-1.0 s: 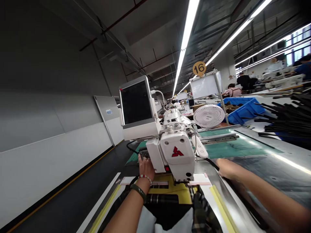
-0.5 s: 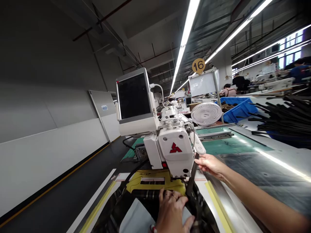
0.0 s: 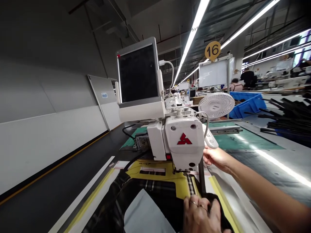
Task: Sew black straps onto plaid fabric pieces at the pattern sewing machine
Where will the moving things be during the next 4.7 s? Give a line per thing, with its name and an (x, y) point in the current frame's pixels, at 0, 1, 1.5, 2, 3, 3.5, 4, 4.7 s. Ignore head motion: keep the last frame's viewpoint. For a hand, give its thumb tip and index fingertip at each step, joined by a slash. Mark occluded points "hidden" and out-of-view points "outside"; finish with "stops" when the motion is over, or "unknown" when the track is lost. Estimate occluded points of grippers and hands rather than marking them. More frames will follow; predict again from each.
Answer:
plaid fabric piece with white lining: (160, 206) (159, 206) (161, 205) (153, 203) (153, 204) (153, 202) (155, 208) (156, 206)
black strap: (201, 172) hidden hidden (190, 182) stops
left hand: (224, 231)/(218, 202) (221, 213)/(223, 208) (233, 221)/(217, 206) (185, 185)/(189, 184) (185, 194)/(195, 185) (186, 197)/(198, 191) (186, 201)/(198, 191) (185, 206)/(198, 197)

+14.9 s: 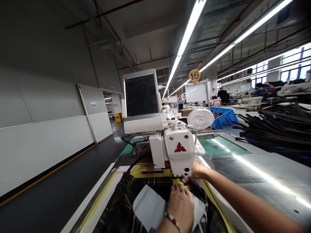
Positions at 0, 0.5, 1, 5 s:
plaid fabric piece with white lining: (160, 206) (157, 207) (157, 205) outside
black strap: hidden (134, 161) (134, 162) (226, 153)
left hand: (188, 199)/(186, 190) (186, 203)/(186, 191) (186, 205)/(186, 192) (247, 204)/(244, 208)

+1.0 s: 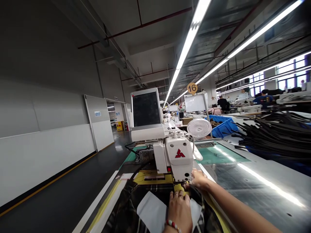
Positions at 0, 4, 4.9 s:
plaid fabric piece with white lining: (161, 208) outside outside
black strap: (140, 167) (222, 159) (229, 156)
left hand: (188, 208)/(188, 197) (242, 206)/(240, 210) (239, 208)/(241, 210)
right hand: (187, 185)/(188, 177) outside outside/(272, 191)

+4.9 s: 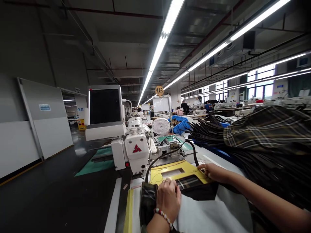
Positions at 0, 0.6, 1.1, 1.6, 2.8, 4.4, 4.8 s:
plaid fabric piece with white lining: (197, 207) (189, 203) (185, 220) outside outside outside outside
black strap: (176, 149) (176, 152) (194, 147) (178, 166) (33, 221) (122, 182) (132, 201)
left hand: (176, 187)/(177, 188) (169, 211)/(164, 202) (162, 196)/(150, 199) (100, 205)/(105, 206) outside outside outside
right hand: (212, 176)/(198, 170) (202, 163)/(202, 166) (224, 177)/(223, 176) (197, 230)/(195, 222) outside unknown

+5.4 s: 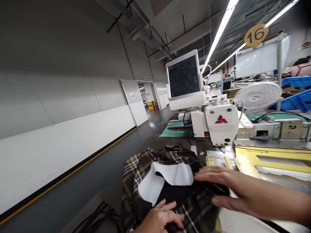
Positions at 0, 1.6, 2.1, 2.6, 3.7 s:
plaid fabric piece with white lining: (168, 188) (174, 182) outside (291, 227) (298, 213)
left hand: (164, 232)/(181, 226) (102, 151)/(107, 147) (79, 57)/(87, 63) (227, 171)/(221, 165) (254, 207)/(263, 213)

